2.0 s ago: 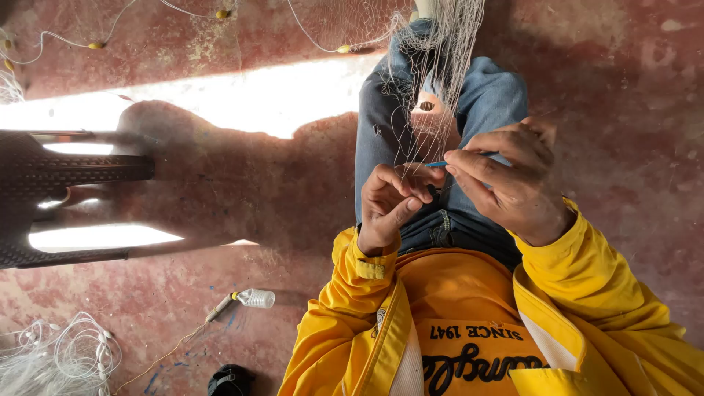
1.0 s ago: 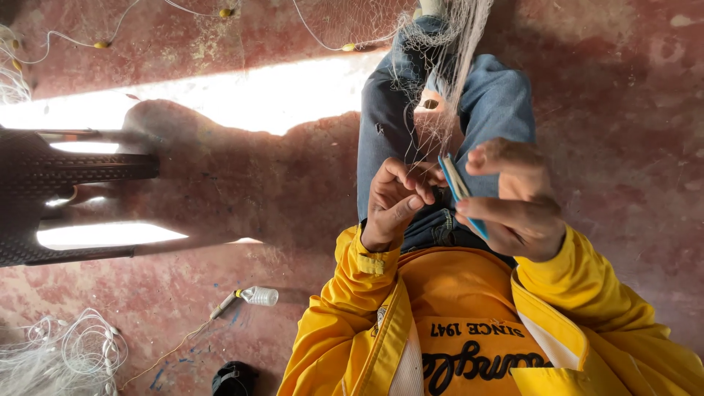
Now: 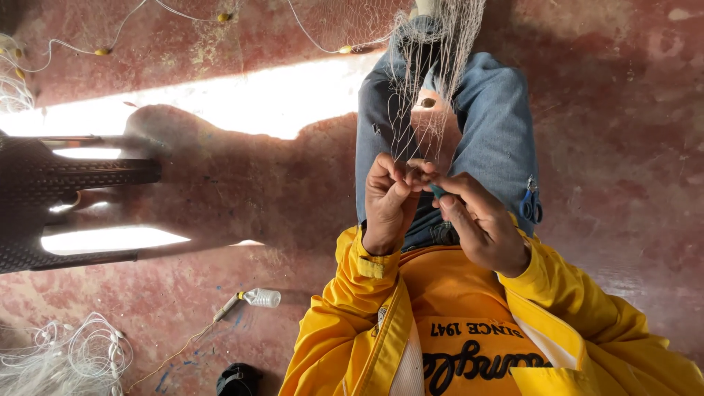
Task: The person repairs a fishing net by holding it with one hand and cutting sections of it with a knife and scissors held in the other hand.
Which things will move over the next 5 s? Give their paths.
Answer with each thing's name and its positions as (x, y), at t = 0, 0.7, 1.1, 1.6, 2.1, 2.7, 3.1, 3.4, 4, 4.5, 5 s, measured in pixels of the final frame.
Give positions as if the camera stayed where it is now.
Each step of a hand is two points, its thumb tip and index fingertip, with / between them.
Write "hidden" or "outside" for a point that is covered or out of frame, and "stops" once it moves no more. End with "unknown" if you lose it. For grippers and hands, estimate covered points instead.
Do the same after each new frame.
blue netting needle: (442, 198) (459, 188) (464, 186) (464, 186) (539, 217) (478, 191) (468, 227) (458, 230) (450, 233) (506, 234) (482, 252)
left hand: (405, 185)/(396, 179) (418, 189)/(404, 186) (430, 195)/(410, 190) (427, 190)/(412, 187) (417, 184)/(402, 180) (401, 177)/(389, 173) (400, 180)/(388, 173) (398, 180)/(390, 173) (402, 185)/(391, 176) (399, 187)/(388, 177) (396, 189)/(385, 179)
right hand: (445, 199)/(430, 184) (452, 184)/(441, 184) (452, 184)/(444, 170) (460, 187)/(459, 167) (559, 235)/(546, 221) (455, 198)/(453, 174) (448, 226)/(436, 218) (441, 230)/(428, 224) (431, 229)/(420, 227) (473, 246)/(459, 241) (448, 258)/(434, 254)

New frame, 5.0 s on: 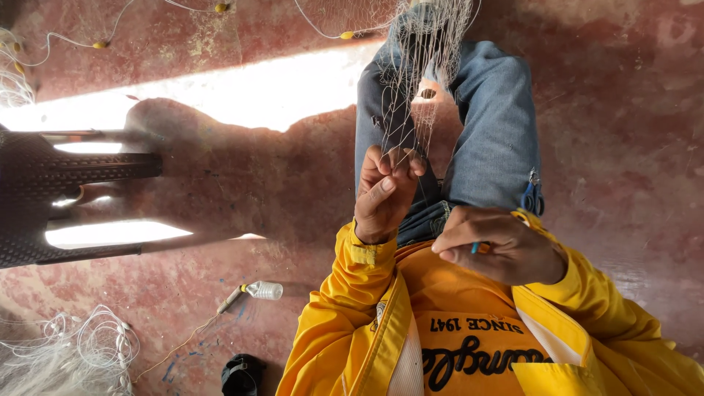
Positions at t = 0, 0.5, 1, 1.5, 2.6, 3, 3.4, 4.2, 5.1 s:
blue netting needle: (479, 247) (444, 245) (450, 230) (455, 213) (448, 179) (449, 221) (504, 220) (464, 234) (487, 245)
white fishing net: (420, 66) (422, 70) (419, 70) (422, 70) (450, 69) (452, 68) (439, 69) (439, 69) (416, 68)
left hand: (392, 183)/(381, 173) (390, 187)/(381, 176) (407, 184)/(389, 172) (402, 186)/(385, 171) (396, 163)/(417, 167) (387, 181)/(414, 164) (385, 189)/(404, 164) (414, 167)/(426, 153) (387, 171)/(386, 167)
right hand: (444, 253)/(430, 250) (421, 248)/(407, 244) (433, 238)/(413, 215) (463, 218)/(422, 199) (445, 189)/(440, 170) (435, 253)/(438, 248) (501, 223)/(484, 237) (442, 230)/(430, 226) (451, 246)/(437, 243)

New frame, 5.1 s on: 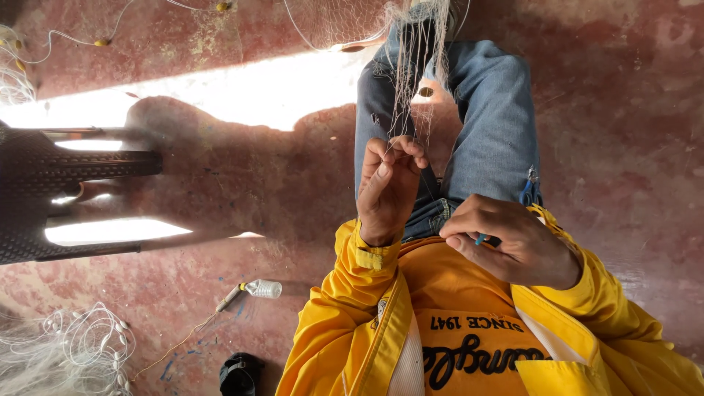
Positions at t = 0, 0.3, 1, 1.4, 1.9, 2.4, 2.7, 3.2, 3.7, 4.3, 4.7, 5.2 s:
blue netting needle: (485, 239) (514, 238) (577, 238) (548, 243) (454, 249) (464, 172) (449, 177) (443, 164) (450, 173) (446, 301) (484, 181) (450, 171)
white fishing net: (416, 64) (404, 62) (420, 64) (419, 64) (414, 64) (421, 65) (418, 65) (414, 65) (416, 66) (415, 67) (418, 66) (430, 68)
left hand: (387, 166)/(386, 163) (388, 171)/(371, 169) (406, 184)/(393, 185) (411, 178)/(392, 182) (415, 195)/(386, 174) (410, 193)/(387, 173) (394, 174)/(385, 177) (394, 165)/(388, 179) (391, 160)/(389, 171) (427, 181)/(388, 170) (398, 199)/(384, 171) (408, 185)/(395, 178)
right hand: (449, 240)/(436, 236) (476, 240)/(466, 232) (528, 241)/(517, 225) (504, 253)/(483, 242) (454, 278)/(407, 236) (448, 175)/(434, 165) (446, 175)/(439, 172) (442, 160)/(438, 157) (454, 165)/(444, 165) (426, 294)/(417, 304) (482, 160)/(468, 173) (437, 158)/(439, 153)

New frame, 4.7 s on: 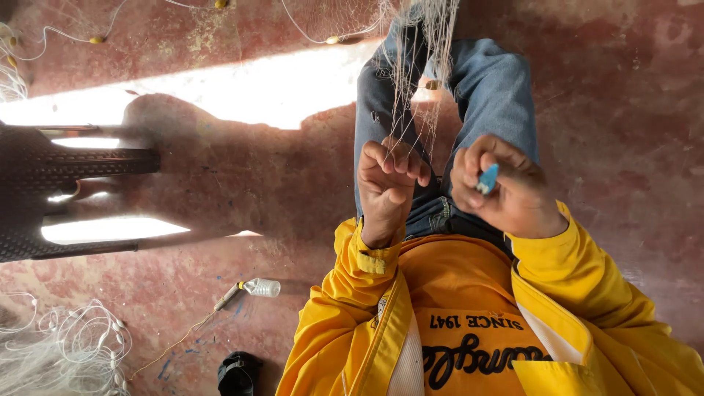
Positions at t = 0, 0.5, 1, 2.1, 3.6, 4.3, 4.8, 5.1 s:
blue netting needle: (486, 179) (452, 170) (450, 170) (460, 171) (451, 267) (459, 242) (499, 266) (538, 266)
left hand: (400, 198)/(386, 169) (410, 183)/(396, 176) (404, 176)/(398, 177) (395, 170)/(398, 170) (398, 157)/(405, 162) (402, 168)/(393, 168) (412, 171)/(391, 176) (418, 169)/(394, 183)
right hand: (484, 158)/(470, 171) (439, 156)/(441, 151) (442, 157)/(451, 155) (464, 170)/(449, 158) (455, 272)/(441, 265) (441, 246)/(425, 243) (469, 273)/(458, 264) (494, 274)/(479, 262)

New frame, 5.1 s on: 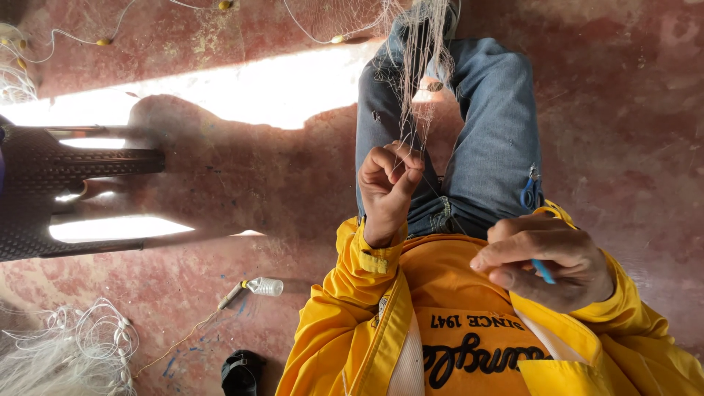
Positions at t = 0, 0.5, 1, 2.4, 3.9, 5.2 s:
blue netting needle: (537, 265) (541, 274) (567, 244) (489, 343) stops
small blue-handled scissors: (531, 190) (531, 190) (531, 190) (535, 177) (460, 187) (454, 163)
left hand: (416, 168)/(393, 182) (416, 170)/(394, 178) (393, 170)/(383, 168) (386, 174)/(380, 172) (400, 179)/(394, 176) (418, 181)/(415, 176)
right hand: (490, 273)/(475, 260) (491, 274)/(477, 260) (541, 242)/(534, 212) (516, 175)/(525, 154) (459, 202)/(462, 174) (460, 162)/(457, 149)

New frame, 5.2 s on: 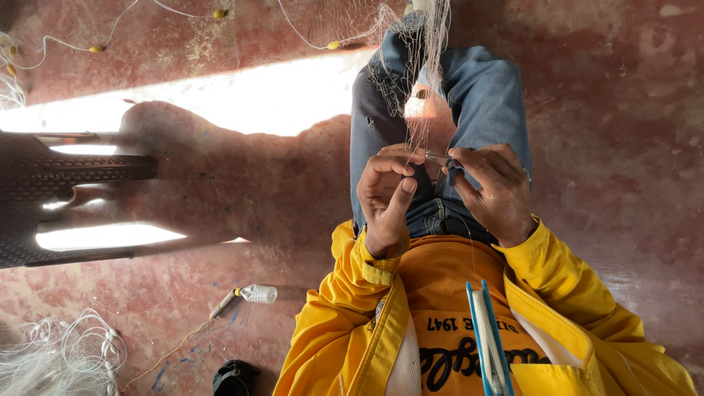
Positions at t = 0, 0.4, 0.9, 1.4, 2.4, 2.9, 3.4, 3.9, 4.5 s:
blue netting needle: (488, 341) (488, 341) (488, 341) (488, 341) (488, 341) (488, 341) (488, 341) (449, 165) (480, 163)
small blue-handled scissors: (449, 163) (448, 164) (500, 170) (528, 212) (519, 192) (519, 194) (531, 200) stops
white fishing net: (420, 68) (419, 69) (400, 63) (399, 62) (388, 64) (381, 65) (385, 65) (388, 68) (429, 60)
left hand: (414, 179)/(412, 174) (410, 178)/(409, 173) (379, 167)/(381, 157) (373, 162)/(380, 154) (347, 173)/(358, 160) (318, 179)/(326, 161) (331, 178)/(341, 162) (315, 198)/(325, 177) (341, 151)/(348, 133)
right hand: (455, 163)/(452, 150) (453, 163)/(450, 152) (493, 193)/(504, 159) (523, 238)/(542, 236) (511, 201)/(523, 181) (514, 199)/(521, 172) (504, 362)/(509, 300) (434, 181)/(414, 156) (461, 178)/(455, 170)

